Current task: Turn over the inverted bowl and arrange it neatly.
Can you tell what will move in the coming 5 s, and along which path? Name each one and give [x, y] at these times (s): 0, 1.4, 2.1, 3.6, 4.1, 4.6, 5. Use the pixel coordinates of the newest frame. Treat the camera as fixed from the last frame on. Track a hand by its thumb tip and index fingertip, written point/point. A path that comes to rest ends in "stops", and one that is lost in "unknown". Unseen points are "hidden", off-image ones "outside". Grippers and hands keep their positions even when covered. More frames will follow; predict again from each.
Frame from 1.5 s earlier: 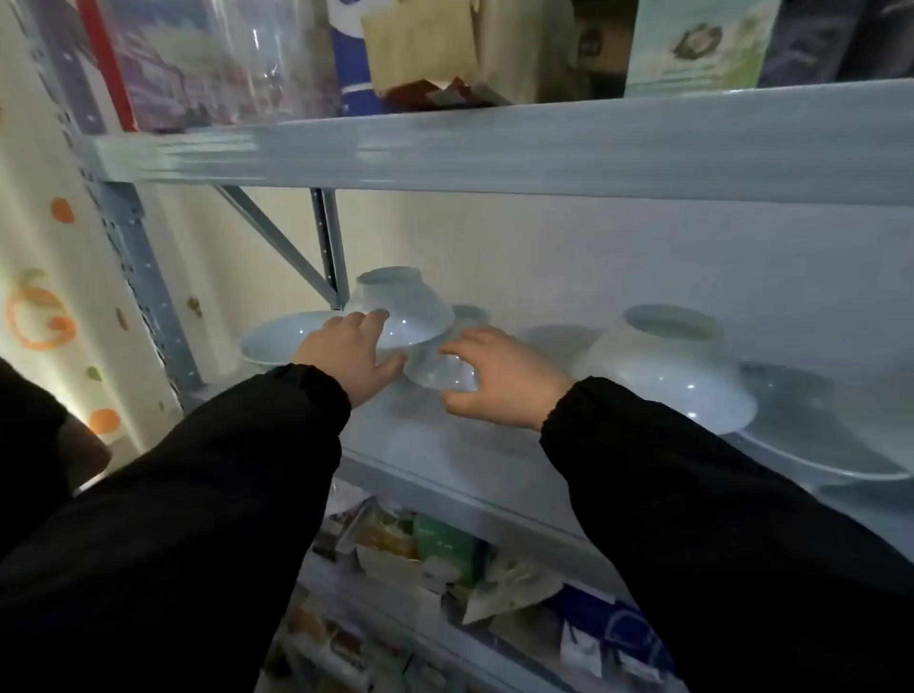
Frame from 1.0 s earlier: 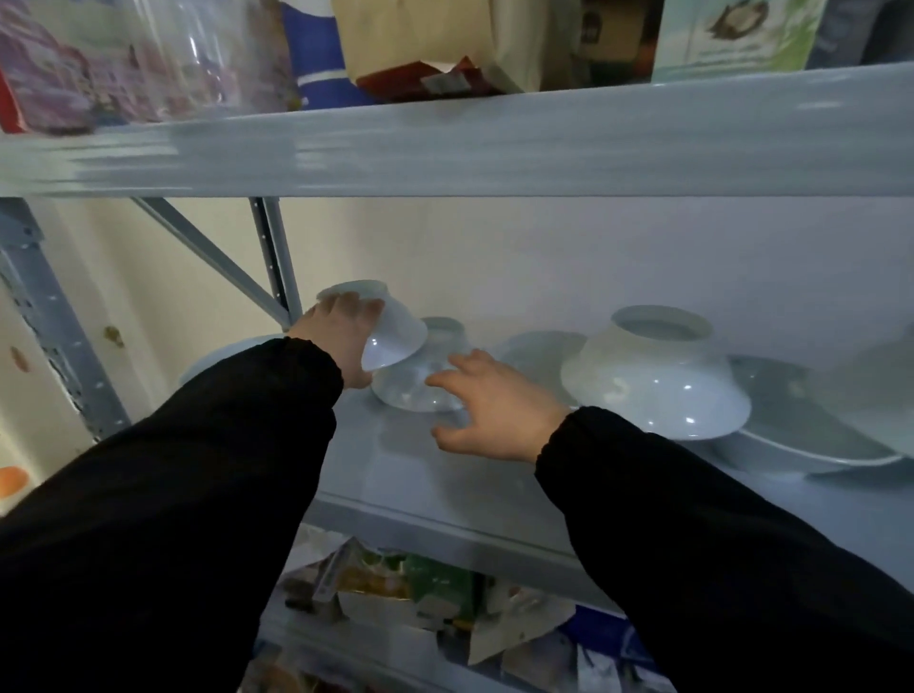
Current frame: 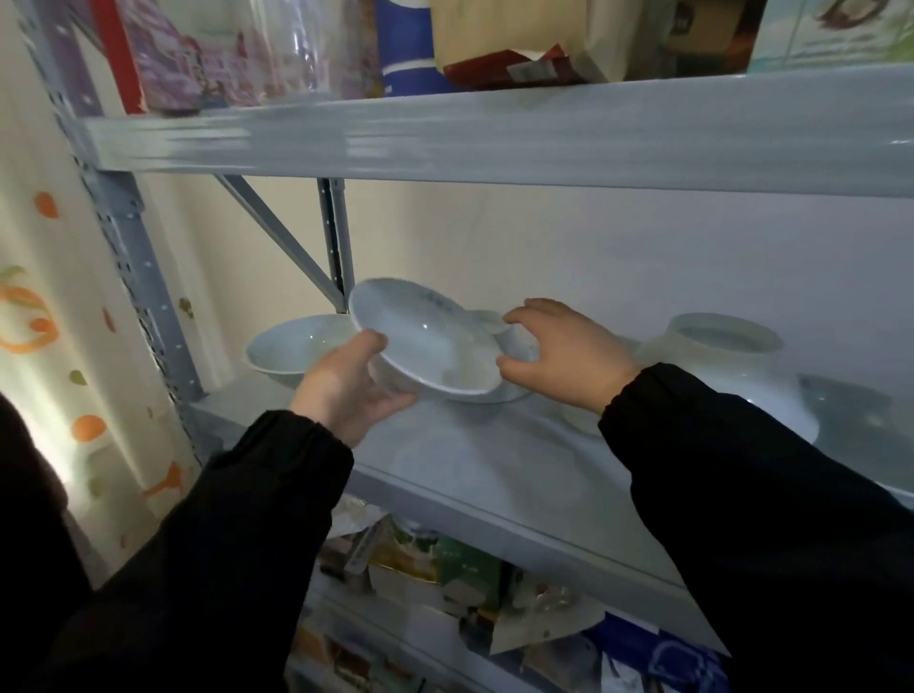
white ceramic bowl: [426, 340] [281, 383] stops
white ceramic bowl: [297, 347] [337, 341] [363, 321] stops
white ceramic bowl: [500, 343] [500, 343] [500, 343] [483, 358] [465, 404] [459, 438] [465, 367]
left hand: [391, 341]/[391, 341] [299, 368]/[314, 353] [290, 318]/[285, 298] [491, 401]/[484, 327] [476, 470]/[467, 364] [431, 489]/[458, 391] [464, 418]/[433, 320]
right hand: [500, 358]/[503, 314] [435, 440]/[446, 399] [334, 457]/[344, 451] [535, 415]/[543, 357] [529, 420]/[537, 361] [530, 435]/[533, 368] [578, 387]/[590, 330]

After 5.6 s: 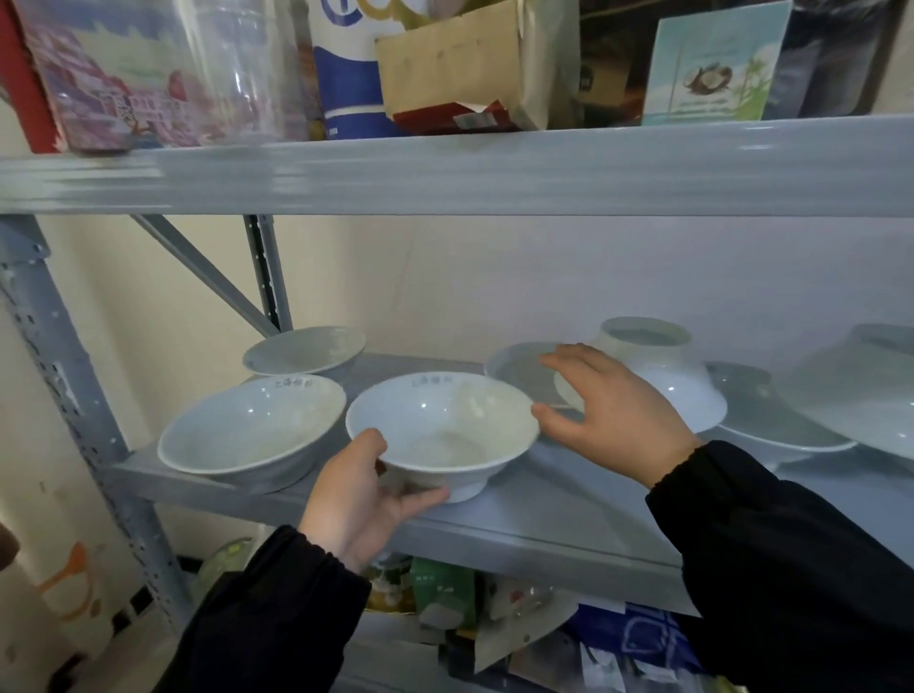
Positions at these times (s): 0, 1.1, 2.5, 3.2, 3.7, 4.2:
white ceramic bowl: [444, 429] [420, 414] [411, 363] [426, 364] stops
white ceramic bowl: [650, 373] [650, 373] [650, 373] [649, 375] [646, 370] [657, 356]
left hand: [396, 442]/[399, 422] [374, 506]/[407, 465] [465, 403]/[456, 354] [662, 414]/[643, 348] [671, 430]/[694, 343] [688, 436]/[681, 338]
right hand: [537, 403]/[540, 352] [551, 422]/[519, 414] [542, 429]/[528, 403] [761, 456]/[741, 410] [864, 492]/[831, 440] [855, 490]/[789, 435]

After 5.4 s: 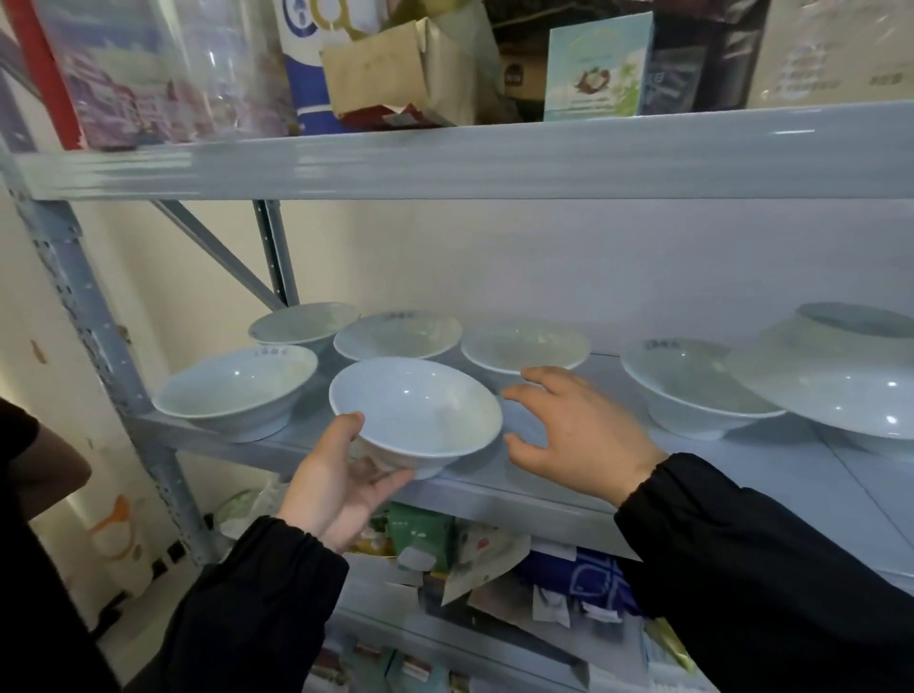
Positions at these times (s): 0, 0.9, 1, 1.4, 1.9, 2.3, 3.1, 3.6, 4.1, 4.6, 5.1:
white ceramic bowl: [524, 353] [524, 353] [524, 353] [524, 353] [524, 353] [524, 353] [539, 339] stops
white ceramic bowl: [416, 414] [395, 402] [396, 401] [393, 400] [377, 396] stops
white ceramic bowl: [840, 369] [840, 369] [840, 369] [840, 369] [840, 369] [840, 369] [840, 369] [840, 369] [825, 365] [817, 363] [703, 310]
left hand: [372, 419]/[375, 419] [332, 411]/[339, 407] [333, 412]/[339, 405] [350, 412]/[313, 383] [494, 445]/[487, 369] [559, 423]/[548, 352] [558, 419]/[550, 350] [570, 413]/[569, 349] [614, 417]/[611, 366] [617, 424]/[605, 377] [580, 427]/[568, 378]
right hand: [507, 431]/[500, 386] [483, 434]/[480, 388] [484, 434]/[481, 388] [489, 434]/[487, 388] [549, 460]/[549, 411] [627, 445]/[620, 400] [633, 415]/[624, 385] [688, 414]/[681, 383] [819, 432]/[801, 362] [827, 431]/[798, 369] [711, 387]/[693, 316]

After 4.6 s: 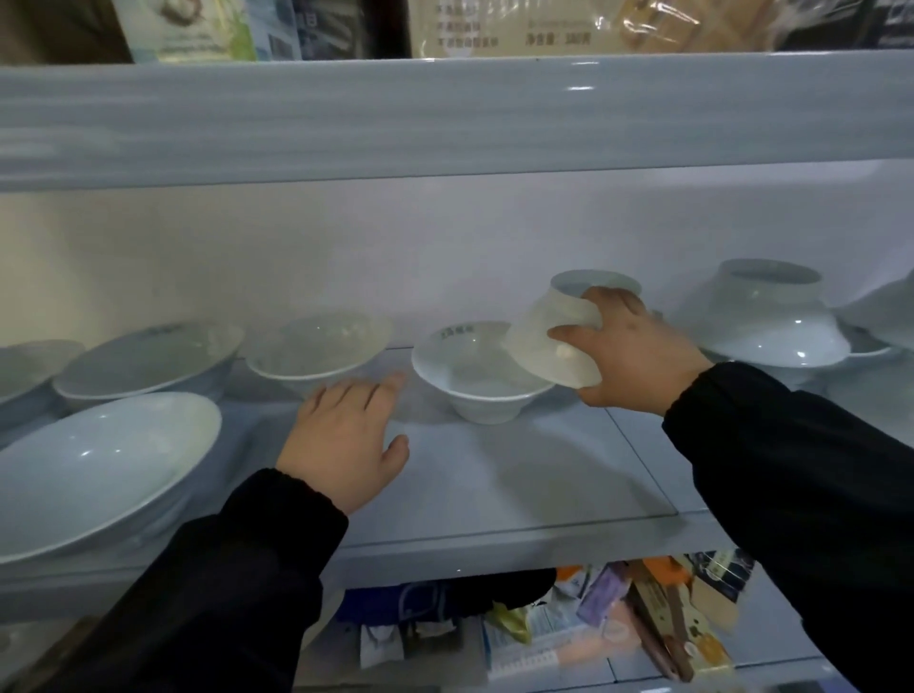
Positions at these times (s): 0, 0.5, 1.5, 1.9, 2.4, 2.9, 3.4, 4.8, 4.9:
white ceramic bowl: [478, 370] [478, 370] [478, 370] [478, 370] [478, 370] [478, 370] [478, 370] [494, 354] [491, 355]
white ceramic bowl: [578, 330] [468, 297] [339, 403] [342, 434] [337, 437] [306, 441] stops
left hand: [400, 437]/[389, 383] [350, 457]/[338, 398] [240, 490]/[237, 417] [242, 505]/[234, 437] [273, 518]/[264, 453] [351, 508]/[343, 432] [500, 489]/[478, 417] [538, 447]/[505, 375] [532, 449]/[505, 374]
right hand: [587, 396]/[560, 341] [480, 380]/[451, 307] [381, 401]/[397, 376] [394, 444]/[409, 380] [392, 467]/[376, 411] [437, 433]/[472, 361] [559, 479]/[579, 371] [617, 437]/[597, 382] [637, 442]/[618, 387]

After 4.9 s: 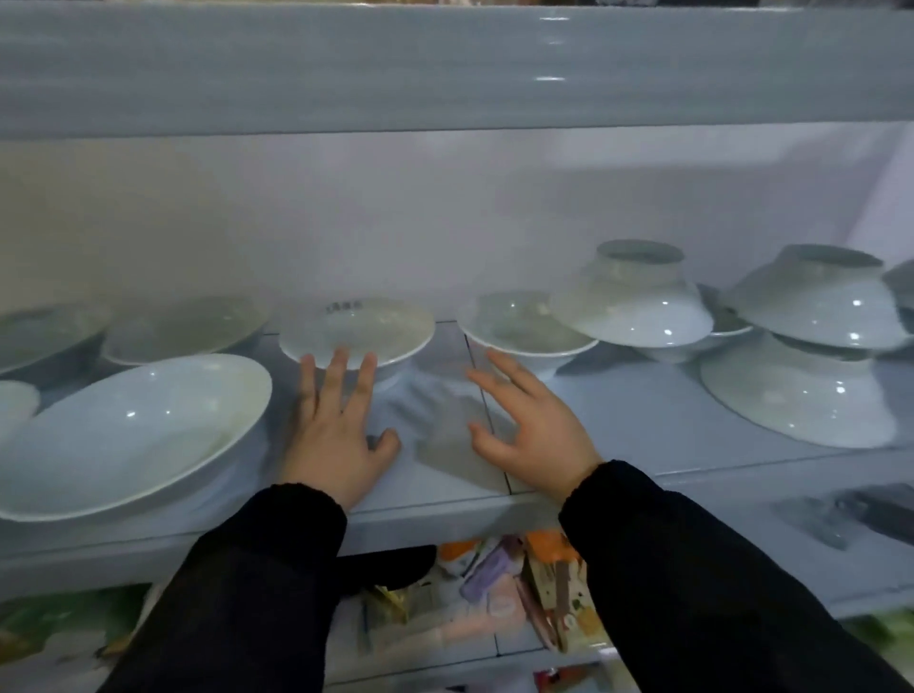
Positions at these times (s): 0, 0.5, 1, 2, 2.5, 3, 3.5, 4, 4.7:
white ceramic bowl: [633, 294] [633, 294] [631, 295] [506, 283] [409, 409] [394, 426] [386, 401] [381, 402] [362, 402]
left hand: [387, 432]/[365, 357] [385, 432]/[362, 357] [388, 436]/[363, 368] [379, 408]/[352, 333] [261, 411]/[227, 314] [225, 455]/[196, 355] [199, 480]/[174, 370] [266, 460]/[238, 356] [580, 418]/[547, 335]
right hand: [473, 423]/[467, 368] [617, 363]/[604, 291] [660, 355]/[631, 283] [561, 353]/[576, 257] [500, 413]/[470, 385] [478, 444]/[453, 385] [459, 421]/[432, 366] [437, 382]/[453, 327] [610, 390]/[608, 315]

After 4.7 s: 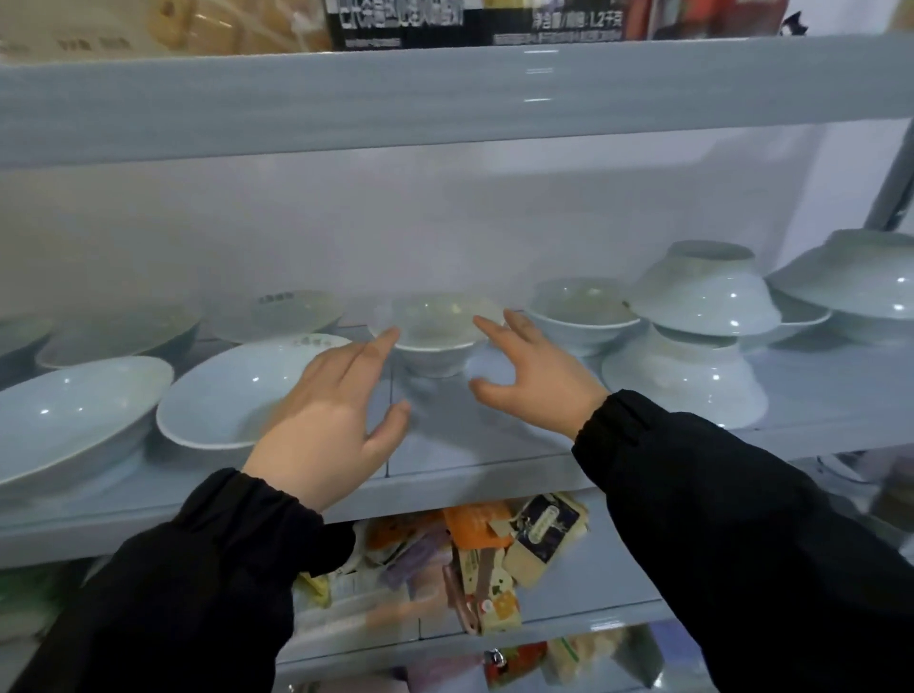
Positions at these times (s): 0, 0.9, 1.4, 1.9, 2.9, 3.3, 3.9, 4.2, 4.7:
white ceramic bowl: [436, 332] [428, 320] [419, 317] stops
white ceramic bowl: [704, 290] [704, 290] [704, 290] [704, 290] [678, 291] [674, 286] [567, 248] [455, 323] [453, 395]
left hand: [404, 401]/[391, 329] [449, 412]/[428, 346] [492, 367]/[483, 306] [640, 359]/[630, 292] [766, 333]/[769, 263] [744, 325]/[762, 268] [645, 293]/[620, 220] [465, 313]/[421, 297] [417, 408]/[415, 396]
right hand: [474, 379]/[478, 311] [449, 396]/[445, 325] [548, 369]/[551, 307] [722, 376]/[731, 306] [867, 376]/[856, 310] [856, 372]/[839, 309] [710, 348]/[692, 282] [598, 355]/[583, 288] [532, 364]/[517, 301]

